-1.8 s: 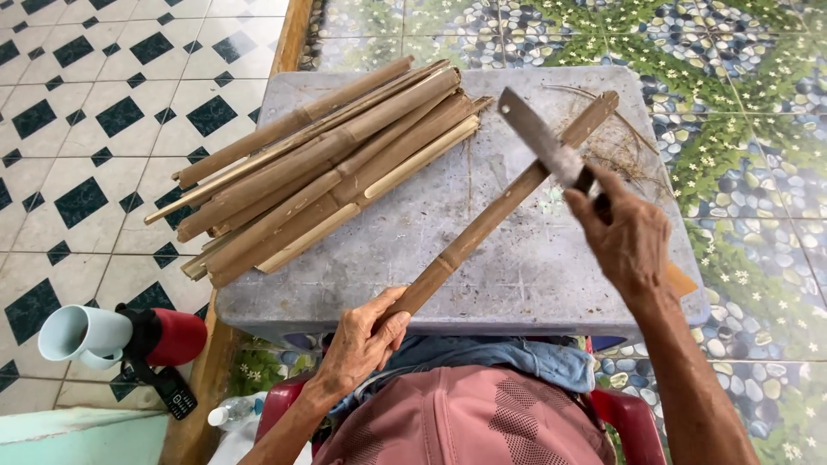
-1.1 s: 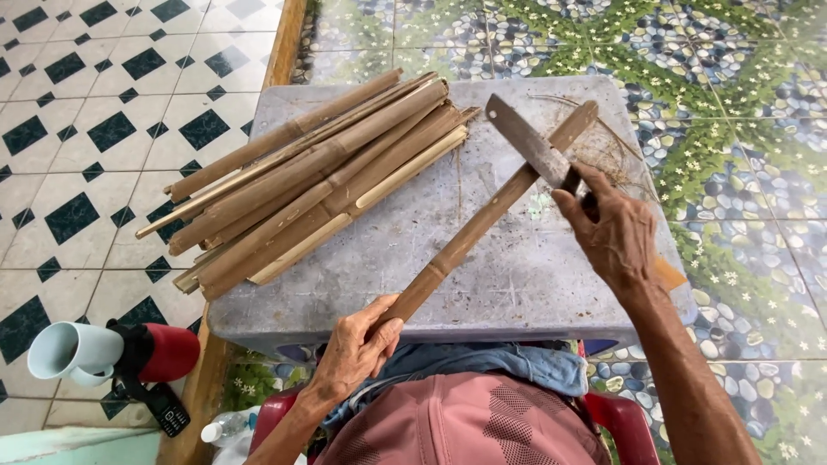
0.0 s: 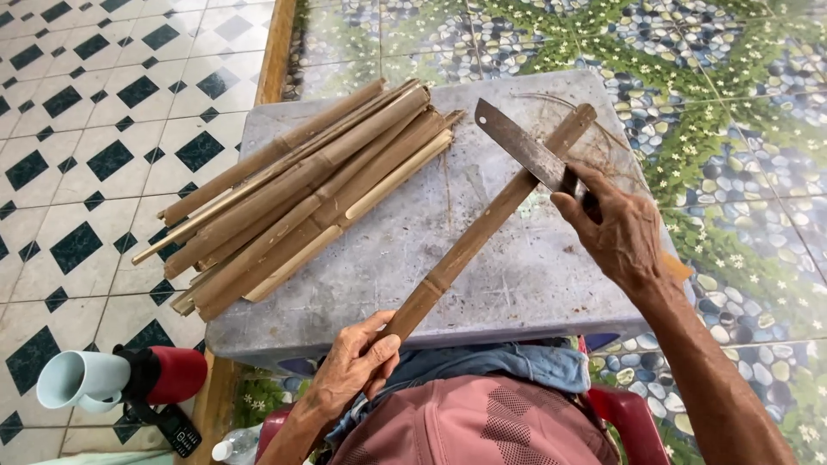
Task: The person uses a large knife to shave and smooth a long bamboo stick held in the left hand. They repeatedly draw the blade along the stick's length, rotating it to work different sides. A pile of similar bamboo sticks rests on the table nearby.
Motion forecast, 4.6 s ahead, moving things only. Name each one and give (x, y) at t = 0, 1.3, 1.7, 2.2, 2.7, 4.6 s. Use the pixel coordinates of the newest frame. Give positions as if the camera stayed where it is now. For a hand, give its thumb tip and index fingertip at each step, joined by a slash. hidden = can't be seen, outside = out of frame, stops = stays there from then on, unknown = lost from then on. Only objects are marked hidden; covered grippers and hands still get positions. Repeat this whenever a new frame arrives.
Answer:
large knife with wooden handle: (569, 181) (578, 182) (537, 223) (533, 208) (527, 224) (540, 261)
long split bamboo stick: (465, 248) (427, 269) (421, 278) (426, 277) (427, 282) (387, 251)
left hand: (400, 338)/(412, 320) (390, 332)/(391, 326) (390, 334)/(393, 327) (390, 329)/(387, 315) (395, 329)/(391, 314) unknown
right hand: (560, 197)/(568, 164) (572, 179)/(569, 186) (527, 217)/(526, 232) (531, 198)/(526, 218) (521, 213)/(516, 232) (530, 262)/(522, 255)

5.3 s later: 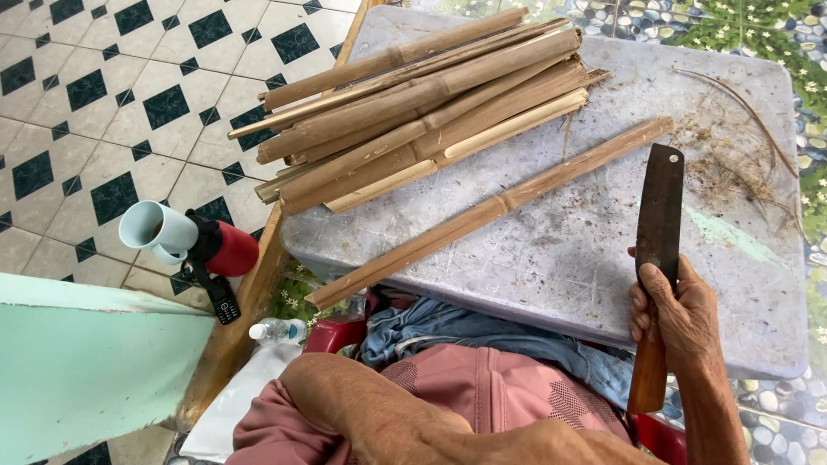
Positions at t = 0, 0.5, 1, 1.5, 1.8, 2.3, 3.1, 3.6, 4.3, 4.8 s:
large knife with wooden handle: (656, 267) (657, 266) (655, 269) (655, 270) (642, 272) (623, 262) (615, 249) (562, 268) (592, 262) (661, 232)
long split bamboo stick: (498, 207) (498, 207) (493, 209) (485, 210) (483, 211) (517, 233) (533, 237) (529, 239) (533, 229) (539, 228)
right hand: (646, 264)/(633, 254) (643, 264)/(633, 255) (644, 265)/(632, 256) (649, 266)/(633, 257) (644, 269)/(623, 265) (625, 257)/(616, 253) (606, 240)/(595, 259) (567, 256)/(562, 272) (604, 248)/(595, 266) (646, 231)/(631, 248)

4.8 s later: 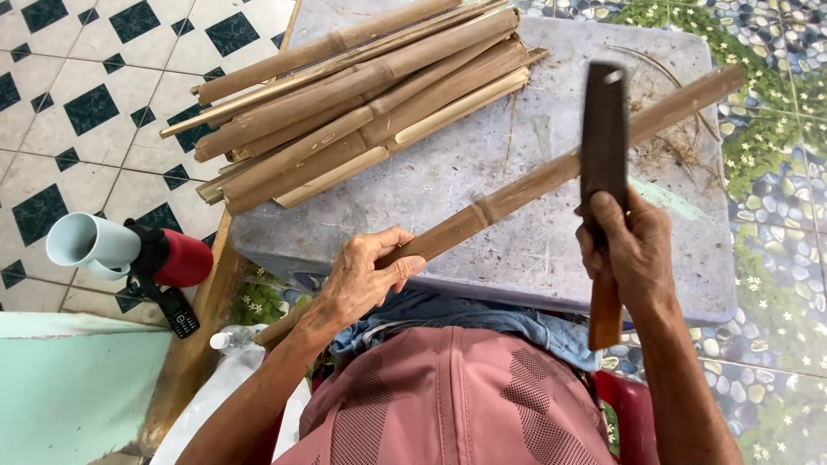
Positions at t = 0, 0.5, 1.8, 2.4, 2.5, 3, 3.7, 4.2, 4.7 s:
large knife with wooden handle: (603, 200) (524, 245) (574, 225) (558, 234) (584, 202) (579, 217) (687, 145) (765, 123) (796, 171)
long split bamboo stick: (494, 207) (485, 211) (485, 197) (486, 197) (488, 196) (496, 197) (495, 208) (479, 229) (471, 235)
left hand: (423, 261)/(422, 261) (427, 263)/(426, 262) (432, 259)/(443, 245) (434, 264)/(442, 238) (435, 264)/(441, 238) (437, 265)/(446, 240) (437, 272)/(447, 238) (423, 283)/(434, 255) (401, 278)/(413, 254)
right hand: (590, 201)/(578, 218) (530, 236)/(528, 254) (552, 231)/(565, 191) (545, 242)/(562, 188) (560, 226)/(582, 173) (561, 223)/(580, 167) (664, 162)/(705, 103) (738, 136)/(783, 81) (785, 174)/outside

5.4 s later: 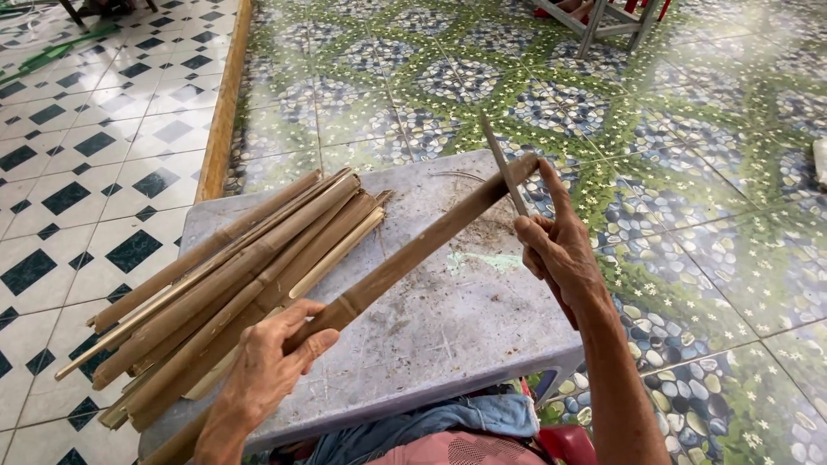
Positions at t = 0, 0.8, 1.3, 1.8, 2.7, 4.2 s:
large knife with wooden handle: (523, 216) (517, 211) (525, 206) (534, 200) (548, 202) (472, 239)
long split bamboo stick: (351, 302) (333, 310) (337, 310) (336, 312) (335, 317) (335, 308)
left hand: (336, 338)/(328, 317) (315, 346)/(305, 327) (319, 347)/(310, 330) (318, 349)/(309, 328) (327, 346)/(319, 324) (327, 321)/(333, 300)
right hand: (518, 219)/(540, 162) (508, 217)/(536, 153) (519, 213)/(545, 151) (527, 207)/(542, 157) (537, 204)/(551, 164) (460, 259)/(473, 223)

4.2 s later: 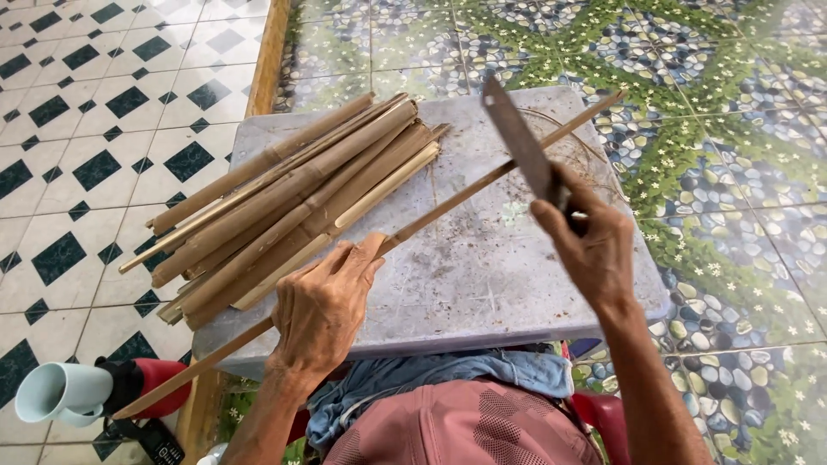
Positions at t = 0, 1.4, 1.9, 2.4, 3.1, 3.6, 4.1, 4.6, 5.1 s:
large knife with wooden handle: (548, 189) (472, 243) (478, 228) (510, 201) (579, 184) (507, 212) (613, 175) (697, 156) (497, 225)
left hand: (378, 258)/(386, 236) (375, 256)/(379, 233) (380, 259)/(383, 240) (376, 261)/(382, 242) (378, 273)/(372, 239) (379, 270)/(367, 237) (386, 283)/(380, 245) (374, 279)/(376, 253) (379, 271)/(383, 252)
right hand: (531, 210)/(552, 170) (454, 263)/(461, 212) (467, 251)/(482, 202) (498, 222)/(518, 180) (570, 201)/(589, 162) (499, 232)/(512, 187) (599, 186)/(620, 150) (682, 170)/(694, 137) (490, 245)/(506, 192)

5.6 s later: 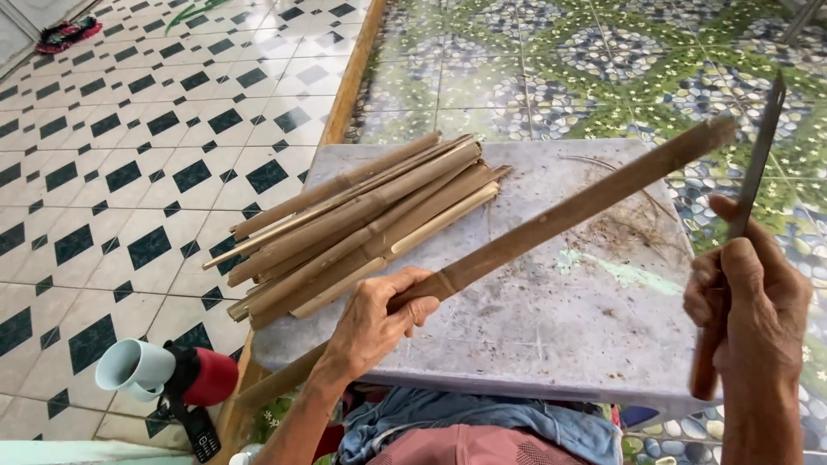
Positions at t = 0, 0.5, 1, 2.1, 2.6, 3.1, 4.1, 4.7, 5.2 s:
large knife with wooden handle: (737, 232) (715, 243) (528, 289) (564, 266) (614, 251) (588, 259) (648, 245) (698, 237) (692, 241)
long split bamboo stick: (459, 274) (480, 288) (450, 263) (458, 269) (462, 275) (465, 275) (465, 275) (460, 284) (449, 285)
left hand: (437, 304)/(443, 287) (440, 324)/(447, 277) (429, 290)/(433, 254) (436, 294)/(446, 260) (445, 300)/(448, 262) (445, 299)/(451, 265) (441, 305)/(444, 265) (439, 308)/(446, 268) (435, 310)/(440, 269)
right hand: (731, 239)/(712, 205) (735, 247)/(689, 248) (517, 302)/(531, 258) (554, 280)/(577, 245) (595, 266)/(619, 229) (569, 275)/(592, 237) (629, 260)/(651, 226) (685, 245)/(714, 223) (684, 248)/(698, 221)

